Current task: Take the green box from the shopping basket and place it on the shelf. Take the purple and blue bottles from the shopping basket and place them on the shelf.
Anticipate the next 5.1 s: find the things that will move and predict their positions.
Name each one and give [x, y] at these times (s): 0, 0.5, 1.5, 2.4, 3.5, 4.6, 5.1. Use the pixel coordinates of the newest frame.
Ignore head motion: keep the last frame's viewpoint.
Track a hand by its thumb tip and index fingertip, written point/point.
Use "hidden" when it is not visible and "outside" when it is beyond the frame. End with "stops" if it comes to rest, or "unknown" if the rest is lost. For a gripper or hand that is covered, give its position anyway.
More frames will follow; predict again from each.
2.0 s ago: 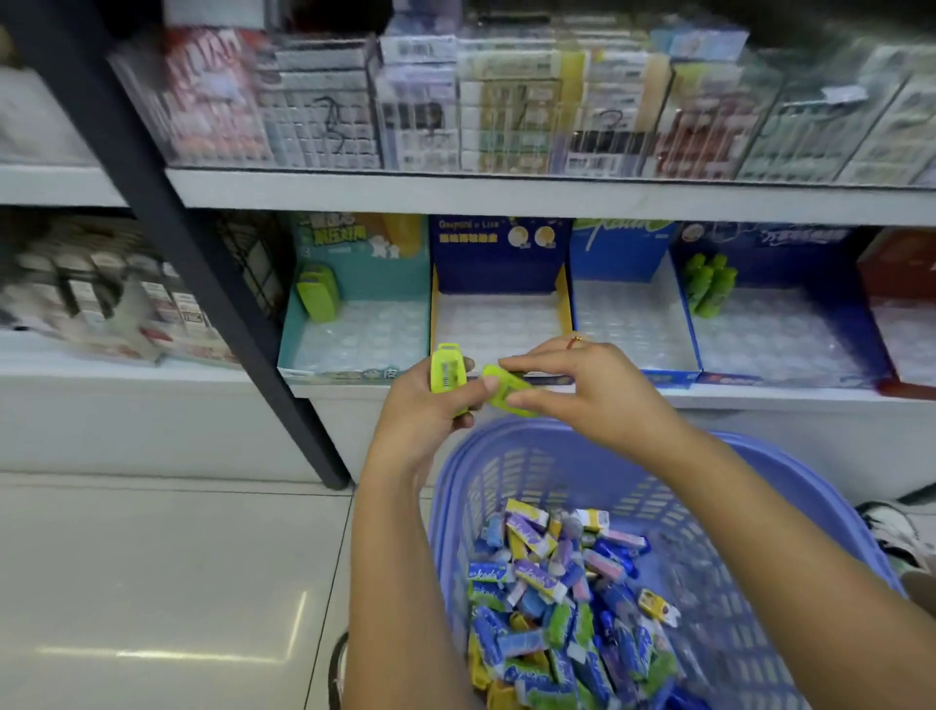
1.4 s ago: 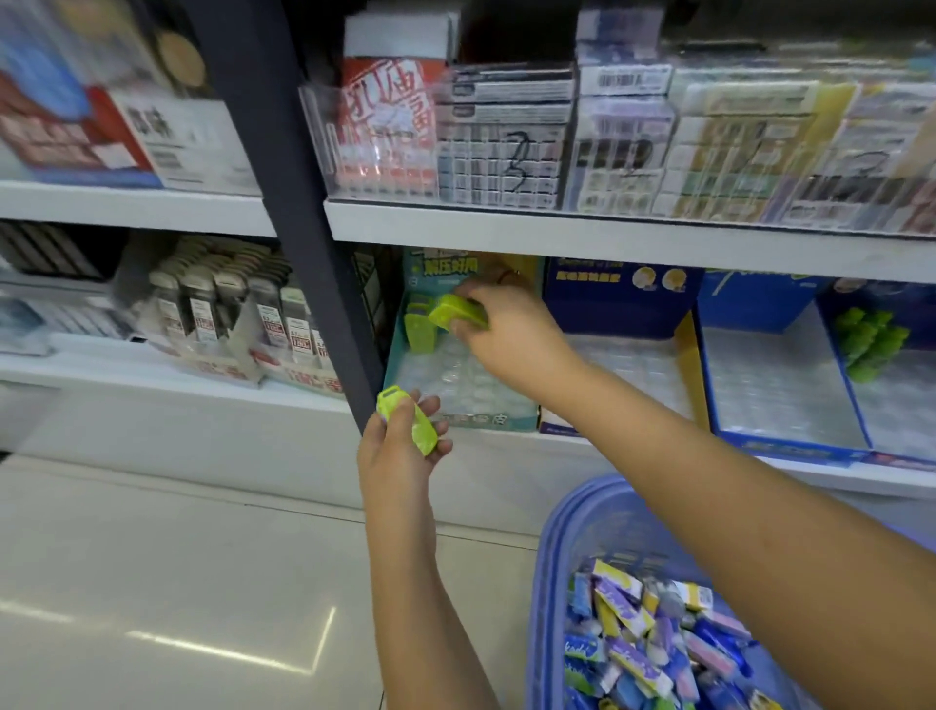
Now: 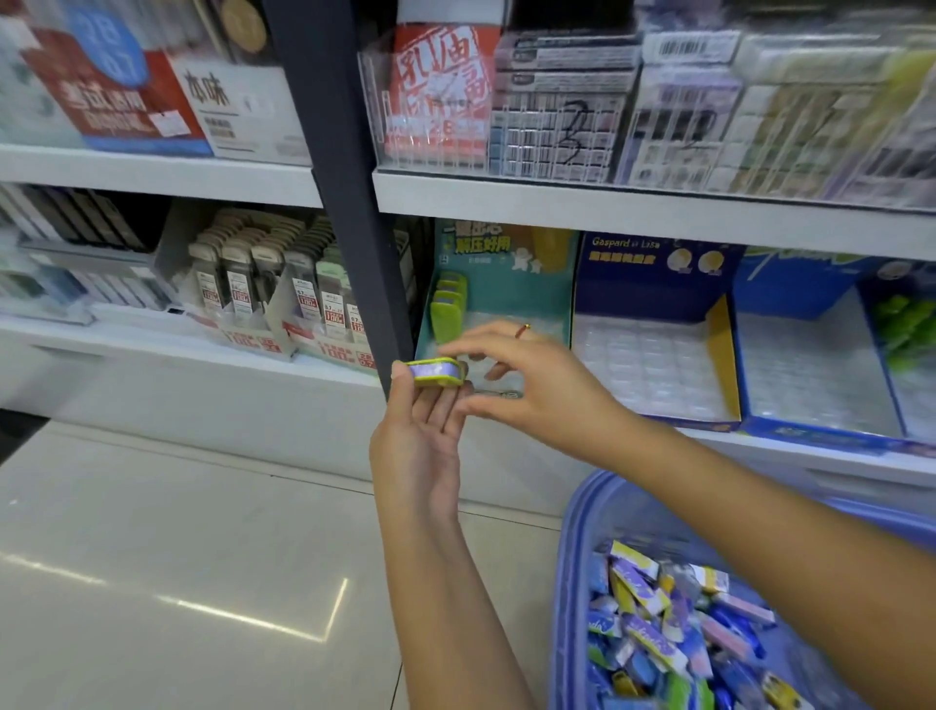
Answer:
lime green box: [436, 372] [444, 318] [442, 335] stops
purple and yellow eraser: hidden hidden hidden hidden [697, 308] [819, 302] [834, 307]
purple and yellow eraser: hidden hidden hidden hidden [610, 379] [795, 383] [788, 369]
left hand: [405, 360]/[440, 356] [443, 381]/[426, 372] [479, 377]/[484, 378] [658, 654]/[633, 636] [626, 382]/[626, 377] [822, 381]/[808, 371] [825, 365]/[821, 357]
right hand: [457, 398]/[437, 345] [449, 310]/[438, 280] [505, 328]/[458, 282] [694, 624]/[675, 636] [719, 307]/[712, 279] [849, 281]/[835, 283] [838, 297]/[838, 301]

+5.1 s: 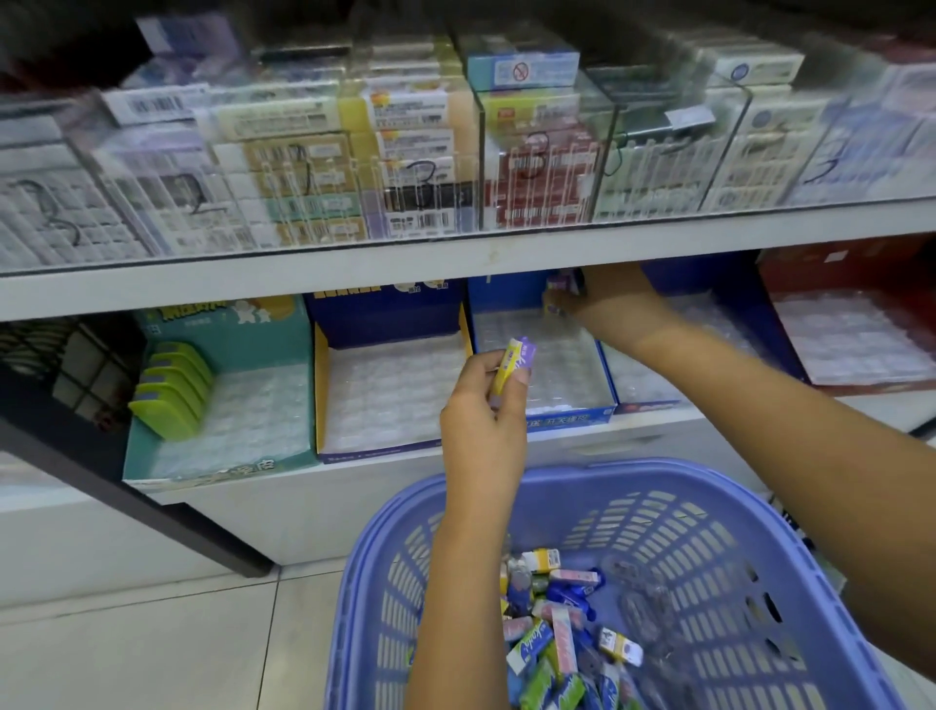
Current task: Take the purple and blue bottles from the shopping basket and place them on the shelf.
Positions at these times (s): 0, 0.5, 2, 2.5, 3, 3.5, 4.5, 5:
purple and yellow eraser: [513, 366] [536, 358] [559, 308] stops
pink and blue eraser: hidden hidden hidden [573, 578] [597, 533] [637, 380] hidden hidden
pink and blue eraser: hidden hidden hidden hidden [570, 566] [534, 411] [509, 405] [510, 406]
left hand: [521, 363]/[519, 355] [536, 361]/[536, 348] [577, 600]/[566, 607] [574, 630]/[543, 601] [571, 555]/[565, 562] [536, 421]/[541, 404] [500, 389]/[534, 385] [508, 393]/[530, 383]
right hand: [547, 288]/[551, 290] [547, 346]/[535, 329] [614, 562]/[605, 551] [580, 580]/[595, 600] [611, 519]/[585, 515] [650, 389]/[642, 378] unknown

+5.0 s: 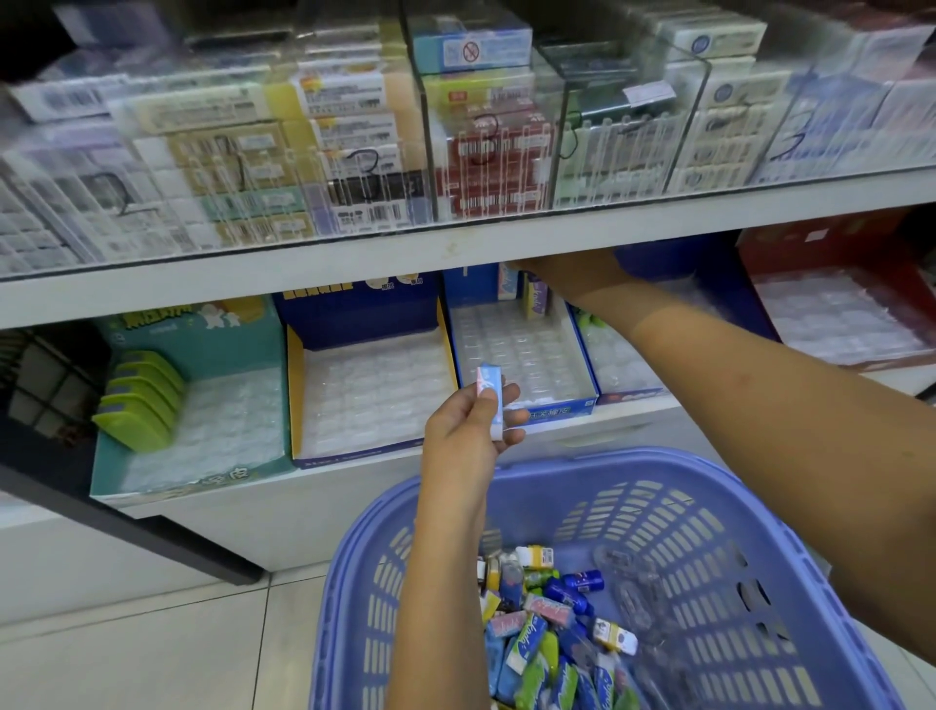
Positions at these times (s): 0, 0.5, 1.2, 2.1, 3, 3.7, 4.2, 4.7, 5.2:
pink and blue eraser: [490, 401] [495, 399] [511, 305] [535, 292] [515, 297] stops
pink and blue eraser: hidden hidden hidden hidden hidden [599, 412] [522, 288] [517, 307] [519, 307]
pink and blue eraser: hidden hidden hidden hidden hidden [527, 453] [522, 420] [506, 409] [509, 374]
left hand: [486, 388]/[509, 377] [493, 387]/[509, 376] [516, 375]/[494, 344] [557, 398]/[563, 405] [504, 612]/[505, 611] [514, 449]/[544, 453] [520, 422]/[519, 413] [527, 406]/[513, 404] [523, 398]/[515, 394]

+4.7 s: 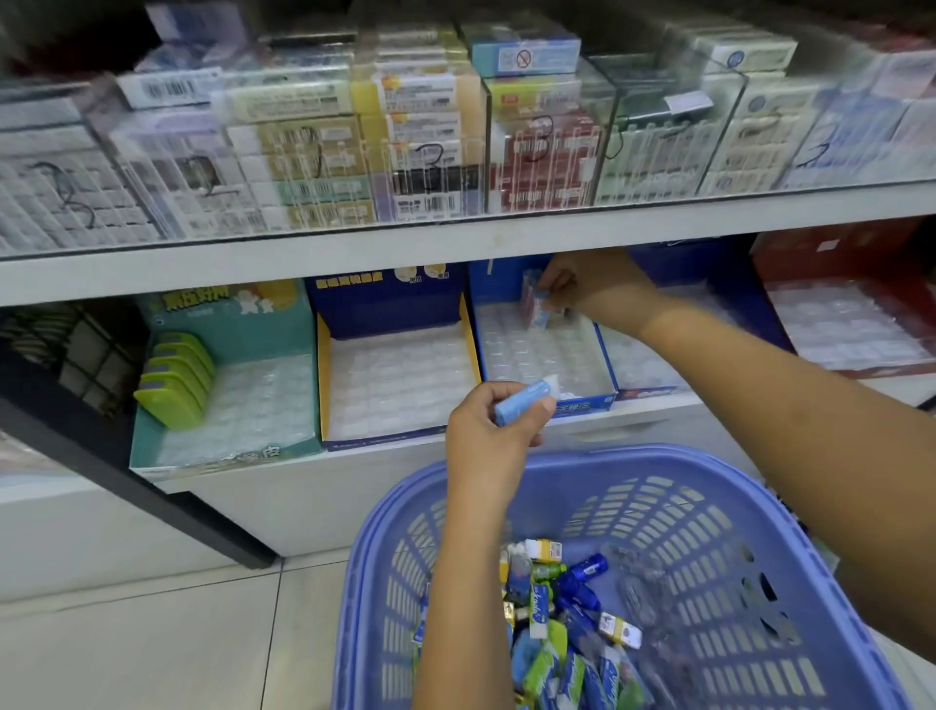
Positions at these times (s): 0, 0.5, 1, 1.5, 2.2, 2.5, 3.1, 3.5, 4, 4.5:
pink and blue eraser: [525, 401] [533, 367] [559, 303] [544, 316] stops
blue wrapped eraser: hidden hidden hidden hidden hidden hidden [593, 542] [640, 334] [458, 303] [448, 319]
green and blue eraser: hidden hidden hidden hidden hidden hidden [546, 541] [528, 417] [422, 391] [422, 416]
left hand: [549, 396]/[535, 395] [546, 389]/[539, 385] [574, 418]/[547, 367] [571, 417]/[544, 368] [551, 583]/[542, 595] [551, 617]/[533, 632] [560, 554]/[551, 541] [541, 423]/[522, 418] [422, 380]/[443, 392] [411, 413]/[430, 397]
right hand: [546, 301]/[542, 290] [537, 342]/[526, 331] [572, 288]/[570, 277] [550, 300]/[550, 295] [597, 602]/[603, 587] [588, 638]/[603, 634] [604, 546]/[598, 535] [650, 335]/[649, 316] [467, 292]/[466, 276] [450, 303]/[444, 292]

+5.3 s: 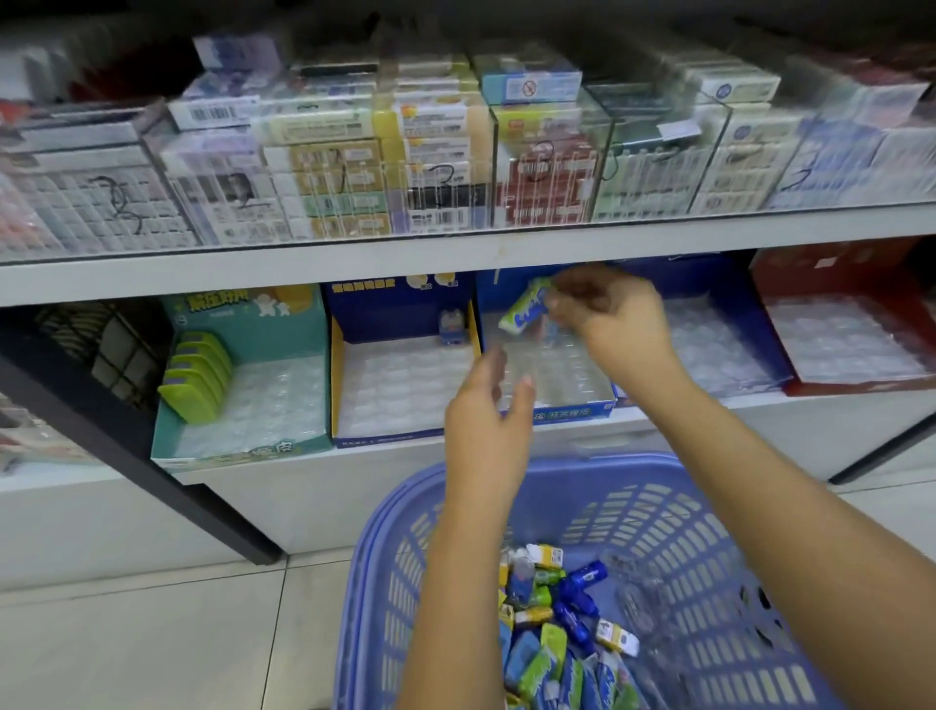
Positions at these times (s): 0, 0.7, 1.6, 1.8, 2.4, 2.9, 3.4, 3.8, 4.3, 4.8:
small blue bottle: hidden hidden [577, 596] [573, 611] [597, 597] [686, 404] [724, 349] [733, 280] [706, 287] hidden
small blue bottle: hidden hidden hidden hidden [570, 578] [600, 428] [690, 402] [689, 370] [677, 369] [683, 320]
left hand: [523, 373]/[501, 338] [560, 421]/[536, 375] [556, 650]/[560, 639] [545, 646]/[551, 633] [577, 556]/[574, 566] [601, 403]/[621, 410] [719, 358]/[720, 377] [695, 320]/[688, 350] [673, 326]/[680, 355] [684, 328]/[685, 305]
right hand: [545, 298]/[547, 290] [525, 278]/[532, 289] [594, 623]/[599, 616] [561, 630]/[578, 619] [572, 605]/[597, 603] [680, 396]/[655, 402] [743, 347]/[717, 324] [747, 267]/[758, 257] [705, 276]/[703, 261] [705, 283]/[712, 304]

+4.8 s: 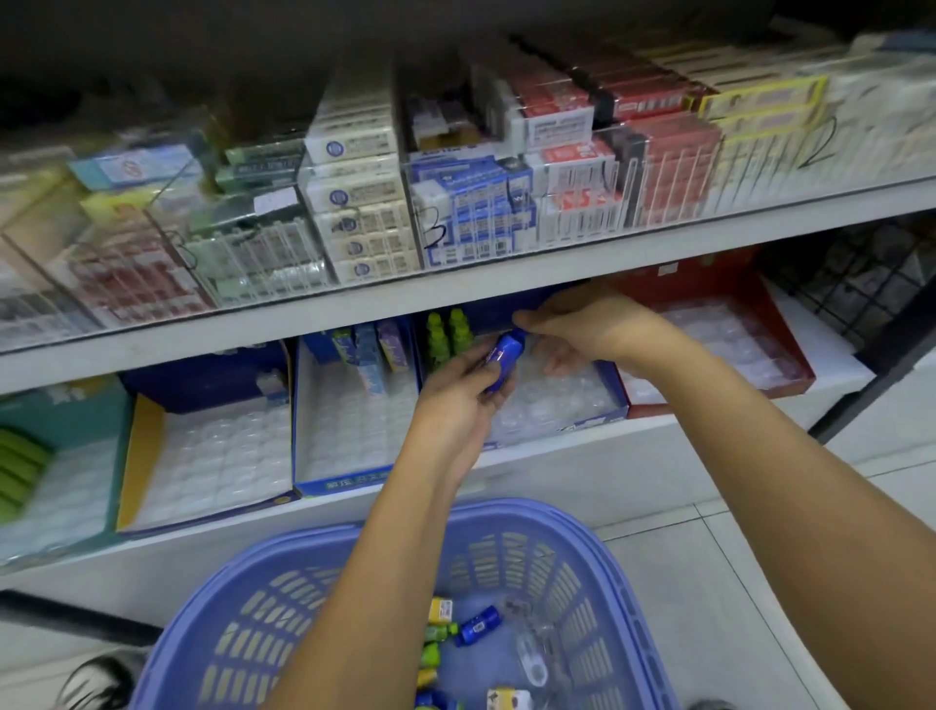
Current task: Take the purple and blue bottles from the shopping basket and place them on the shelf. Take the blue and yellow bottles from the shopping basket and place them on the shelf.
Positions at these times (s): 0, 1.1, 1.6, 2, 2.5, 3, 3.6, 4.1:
small blue bottle: [502, 359] hidden hidden hidden [532, 317] stops
green and blue eraser: hidden hidden hidden hidden hidden hidden [487, 631] [407, 369]
left hand: [499, 368]/[503, 342] [534, 423]/[514, 387] [534, 425]/[515, 387] [534, 426]/[515, 389] [433, 633]/[434, 637] outside/[452, 694] [420, 697]/[415, 704] [364, 516]/[369, 503]

